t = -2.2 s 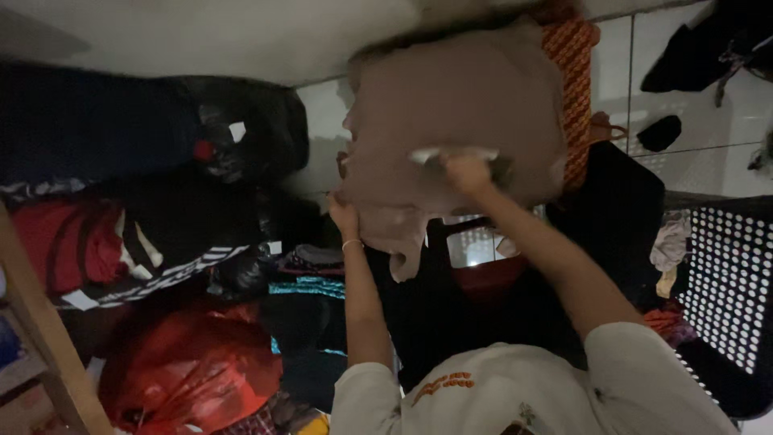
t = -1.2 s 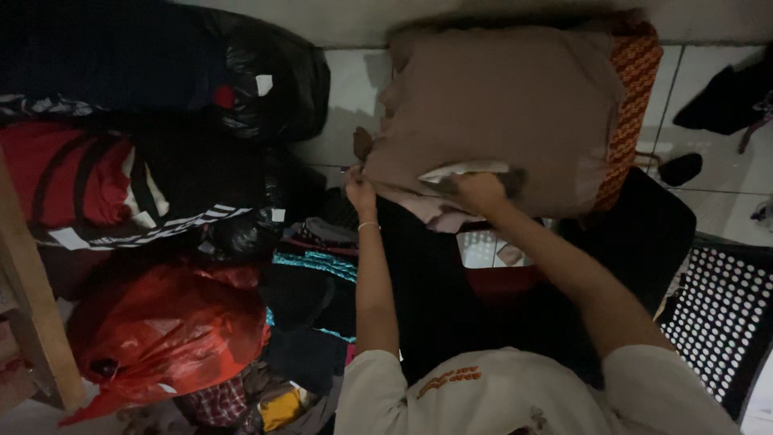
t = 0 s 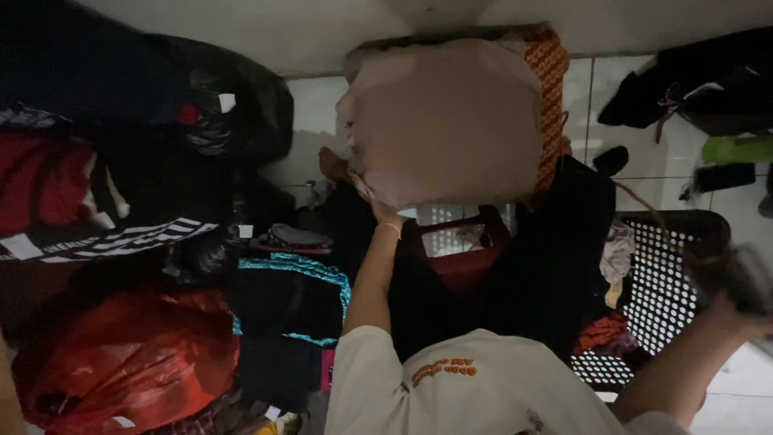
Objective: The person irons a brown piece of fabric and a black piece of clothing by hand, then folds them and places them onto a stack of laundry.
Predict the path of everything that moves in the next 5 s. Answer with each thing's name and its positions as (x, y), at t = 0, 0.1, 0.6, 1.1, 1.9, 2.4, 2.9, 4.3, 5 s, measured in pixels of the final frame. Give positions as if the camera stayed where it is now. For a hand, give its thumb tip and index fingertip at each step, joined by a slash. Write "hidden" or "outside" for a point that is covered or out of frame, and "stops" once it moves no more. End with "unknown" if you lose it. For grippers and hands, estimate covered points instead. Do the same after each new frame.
clothes iron: (727, 282) (701, 317) (585, 310) hidden hidden hidden hidden hidden hidden
brown long-sleeved shirt: (444, 123) (442, 121) (437, 124) (437, 120) (453, 44) (478, 105) (476, 130) (464, 82) (474, 87)
left hand: (401, 212)/(395, 198) (400, 209)/(395, 200) (354, 206)/(349, 201) (340, 221)/(337, 223) (210, 87)/(203, 87) (329, 204)/(318, 191) (352, 253)/(354, 242) (373, 149)/(367, 146) (361, 136)/(358, 138)
right hand: (667, 189)/(665, 195) (668, 206)/(666, 211) (655, 214)/(659, 216) (499, 163)/(505, 165) outside (630, 133)/(626, 124) (606, 208)/(602, 193) (559, 112)/(565, 107) (579, 122)/(583, 127)

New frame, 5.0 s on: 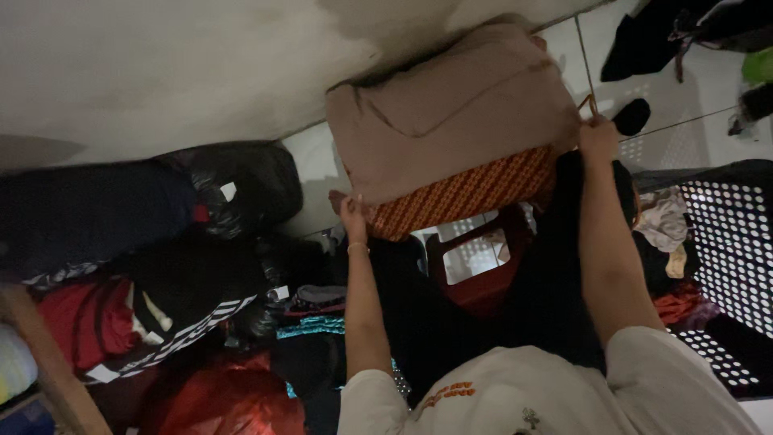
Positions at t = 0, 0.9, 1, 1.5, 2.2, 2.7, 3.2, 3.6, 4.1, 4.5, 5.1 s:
brown long-sleeved shirt: (454, 115) (444, 106) (444, 108) (439, 110) (453, 135) (443, 133) (445, 127) (444, 128) (442, 129) (444, 132) (452, 126)
left hand: (359, 192)/(357, 193) (366, 189)/(366, 189) (367, 189)/(367, 190) (362, 187)/(367, 196) (376, 233)/(365, 235) (402, 209)/(399, 204) (395, 199)/(398, 196) (392, 201)/(396, 198) (392, 209)/(389, 201) (371, 209)/(381, 207) (382, 209)/(389, 202)
right hand: (578, 118)/(585, 120) (550, 74)/(544, 58) (557, 77)/(554, 58) (538, 110)/(553, 107) (583, 163)/(585, 160) (499, 134)/(504, 132) (363, 127)/(373, 116) (369, 140)/(362, 124) (475, 177)/(483, 171) (456, 170)/(462, 170) (423, 163)/(427, 150)

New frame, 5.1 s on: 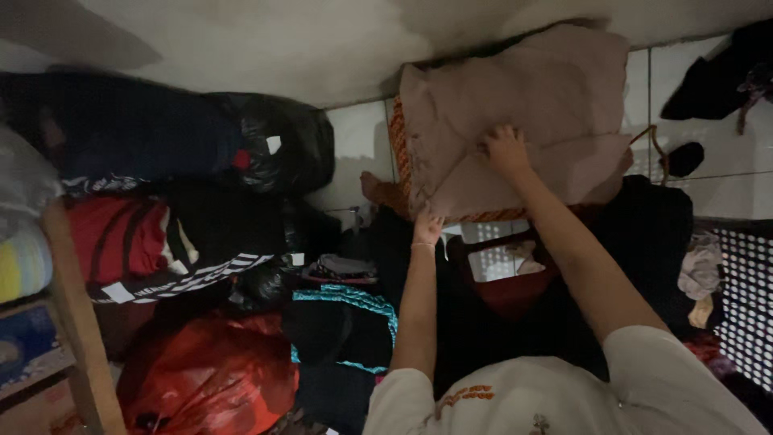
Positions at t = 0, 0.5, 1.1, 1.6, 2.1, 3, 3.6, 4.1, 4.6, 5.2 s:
left hand: (427, 193)/(433, 188) (428, 192)/(432, 187) (430, 190)/(432, 190) (420, 191)/(428, 193) (413, 208)/(400, 209) (433, 166)/(429, 160) (409, 159)/(407, 160) (397, 146)/(395, 148) (431, 137)/(428, 144) (415, 143)/(408, 143)
right hand: (478, 155)/(484, 143) (483, 141)/(491, 138) (475, 132)/(489, 115) (526, 180)/(552, 170) (553, 176)/(563, 179) (556, 165)/(579, 164) (552, 171)/(582, 166) (553, 169)/(579, 168) (558, 170)/(589, 164) (555, 169)/(583, 164)

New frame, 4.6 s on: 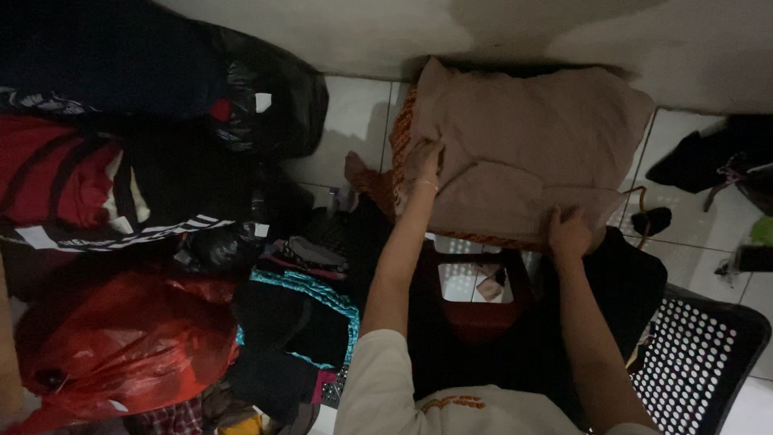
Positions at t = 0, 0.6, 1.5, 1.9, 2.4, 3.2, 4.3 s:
left hand: (441, 143)/(434, 149) (427, 146)/(416, 143) (436, 192)/(433, 189) (445, 194)/(443, 191) (433, 201)/(430, 200) (391, 157)/(387, 156) (406, 179)/(391, 168)

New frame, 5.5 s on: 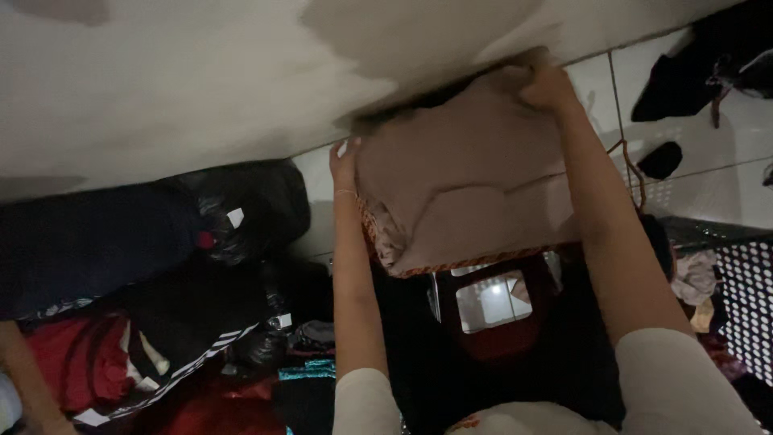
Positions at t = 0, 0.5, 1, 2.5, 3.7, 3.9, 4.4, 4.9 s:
brown long-sleeved shirt: (469, 172) (472, 198) (466, 201) (469, 214) (469, 200) (462, 199) (468, 199) (469, 203)
left hand: (358, 138)/(345, 139) (357, 223)/(341, 215) (369, 223)/(355, 209) (368, 166)/(359, 150) (352, 195)/(357, 188) (351, 195)/(349, 189) (356, 199)/(344, 190) (361, 222)/(355, 222)
right hand: (515, 89)/(527, 60) (599, 178)/(597, 155) (592, 189)/(595, 172) (498, 112)/(501, 88) (581, 178)/(588, 177) (574, 183)/(581, 173) (591, 146)/(598, 145) (576, 166)/(586, 160)

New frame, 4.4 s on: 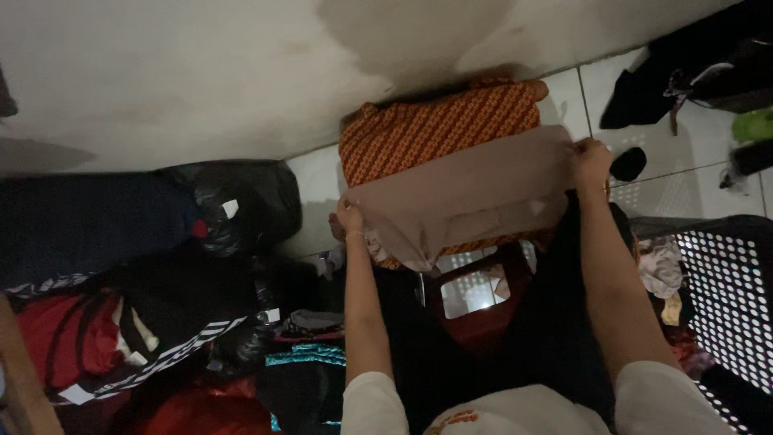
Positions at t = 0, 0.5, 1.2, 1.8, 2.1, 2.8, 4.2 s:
brown long-sleeved shirt: (459, 193) (460, 196) (464, 199) (464, 212) stops
left hand: (355, 195)/(344, 188) (359, 215)/(354, 217) (418, 253)/(415, 251) (407, 271)/(411, 262) (421, 273)/(414, 261) (402, 245)/(405, 237) (366, 211)/(363, 206)
right hand: (567, 140)/(574, 140) (555, 158)/(564, 153) (433, 253)/(438, 250) (440, 275)/(447, 268) (446, 280)/(457, 257) (500, 193)/(502, 190) (504, 197)/(519, 188)

